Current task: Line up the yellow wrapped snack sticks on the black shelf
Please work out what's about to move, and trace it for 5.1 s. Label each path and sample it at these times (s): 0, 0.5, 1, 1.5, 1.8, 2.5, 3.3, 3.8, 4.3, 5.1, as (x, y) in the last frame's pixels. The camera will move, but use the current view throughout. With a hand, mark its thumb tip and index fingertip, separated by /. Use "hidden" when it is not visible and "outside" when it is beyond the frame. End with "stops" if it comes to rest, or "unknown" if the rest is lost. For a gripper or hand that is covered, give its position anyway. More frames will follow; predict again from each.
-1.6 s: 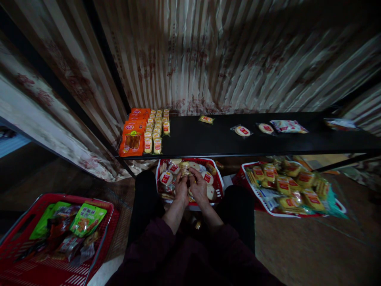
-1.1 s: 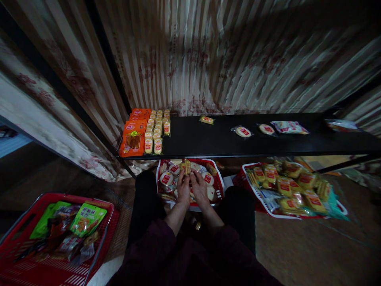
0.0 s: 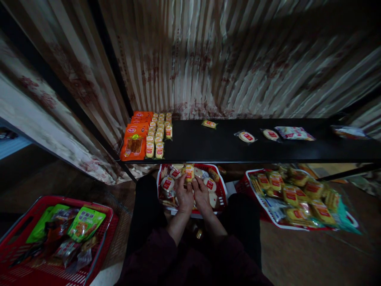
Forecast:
yellow wrapped snack with red label: (189, 172) (187, 166) (181, 152) (178, 143) (176, 139) (171, 136) stops
left hand: (188, 184)/(188, 175) (186, 175)/(186, 168) (179, 162)/(181, 153) (175, 152)/(176, 145) (174, 146)/(173, 141) (173, 140)/(172, 138) stops
right hand: (194, 180)/(191, 175) (191, 172)/(189, 168) (185, 157)/(184, 153) (181, 147)/(180, 144) (178, 144)/(178, 140) (175, 141)/(173, 137) (172, 138)/(172, 133) (172, 138)/(172, 133) (173, 140)/(172, 136) (173, 140)/(172, 137)

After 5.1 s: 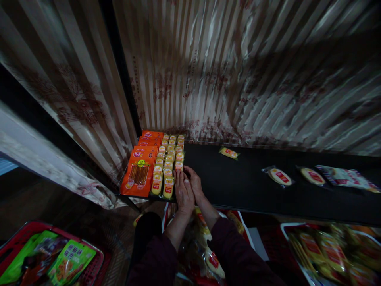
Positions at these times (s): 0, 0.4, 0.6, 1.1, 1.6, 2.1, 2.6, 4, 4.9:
yellow wrapped snack with red label: hidden hidden hidden hidden hidden hidden hidden (200, 225) (205, 233)
left hand: (186, 180)/(183, 171) (186, 181)/(183, 171) (186, 181)/(183, 171) (185, 182)/(183, 172) (190, 189)/(189, 179) (203, 223)/(203, 207) (209, 250)/(210, 235) (203, 250)/(202, 231) (210, 254)/(210, 234)
right hand: (184, 174)/(183, 168) (184, 171)/(183, 165) (185, 169)/(183, 164) (187, 170)/(185, 165) (191, 178)/(187, 174) (205, 207)/(198, 200) (214, 236)/(207, 227) (205, 235)/(201, 224) (212, 233)/(207, 223)

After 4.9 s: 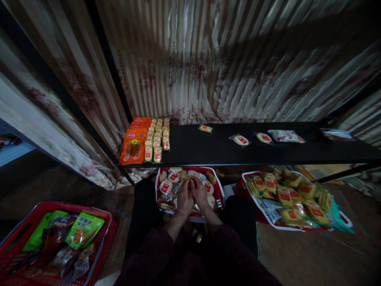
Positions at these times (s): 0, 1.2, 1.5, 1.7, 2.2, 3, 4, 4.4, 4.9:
left hand: (190, 191)/(190, 180) (186, 185)/(186, 179) (187, 187)/(182, 179) (185, 187)/(180, 179) unknown
right hand: (192, 181)/(190, 177) (191, 186)/(190, 180) (192, 189)/(191, 178) (192, 190)/(190, 179) (193, 188)/(190, 179) (189, 188)/(187, 182) stops

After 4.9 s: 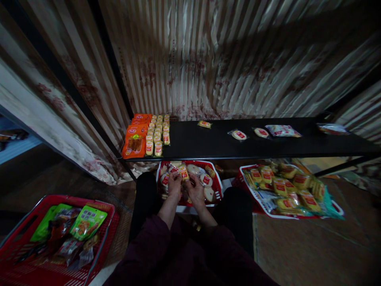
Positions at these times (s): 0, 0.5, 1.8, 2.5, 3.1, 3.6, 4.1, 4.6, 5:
right hand: (187, 180)/(189, 173) (187, 180)/(188, 172) (188, 183)/(185, 173) (187, 184)/(183, 175) (187, 184)/(181, 176) (185, 181)/(183, 175) (186, 180)/(187, 171) (186, 177)/(187, 169) (183, 172)/(185, 165)

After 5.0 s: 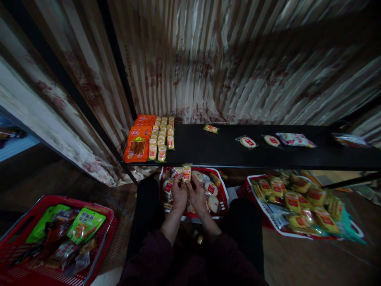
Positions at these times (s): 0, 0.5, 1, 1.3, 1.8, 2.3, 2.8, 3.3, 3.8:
yellow wrapped snack with red label: (186, 173) (183, 167) (179, 157) (176, 152) (175, 149) (173, 148) stops
left hand: (185, 184)/(183, 175) (181, 179)/(180, 170) (179, 169)/(177, 160) (177, 165)/(177, 156) (174, 160)/(175, 153) (175, 158)/(175, 153) stops
right hand: (188, 181)/(190, 173) (187, 174)/(186, 168) (181, 164)/(181, 158) (178, 159)/(179, 153) (177, 156)/(177, 150) stops

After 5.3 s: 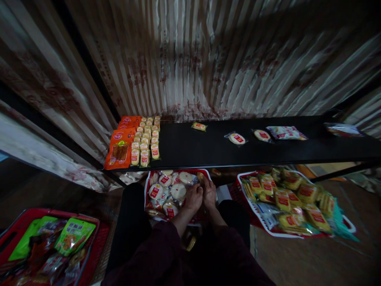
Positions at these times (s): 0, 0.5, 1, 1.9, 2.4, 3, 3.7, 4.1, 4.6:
yellow wrapped snack with red label: (201, 178) (202, 180) (200, 179) (196, 184) (181, 185) (171, 184) stops
left hand: (200, 188)/(202, 185) (198, 189)/(201, 187) (196, 191)/(199, 188) (195, 191)/(194, 184) (180, 192)/(179, 183) (169, 191)/(168, 181) stops
right hand: (202, 187)/(202, 176) (200, 188)/(198, 182) (198, 184)/(199, 183) (196, 192)/(197, 187) (183, 196)/(182, 190) (174, 192)/(175, 182) stops

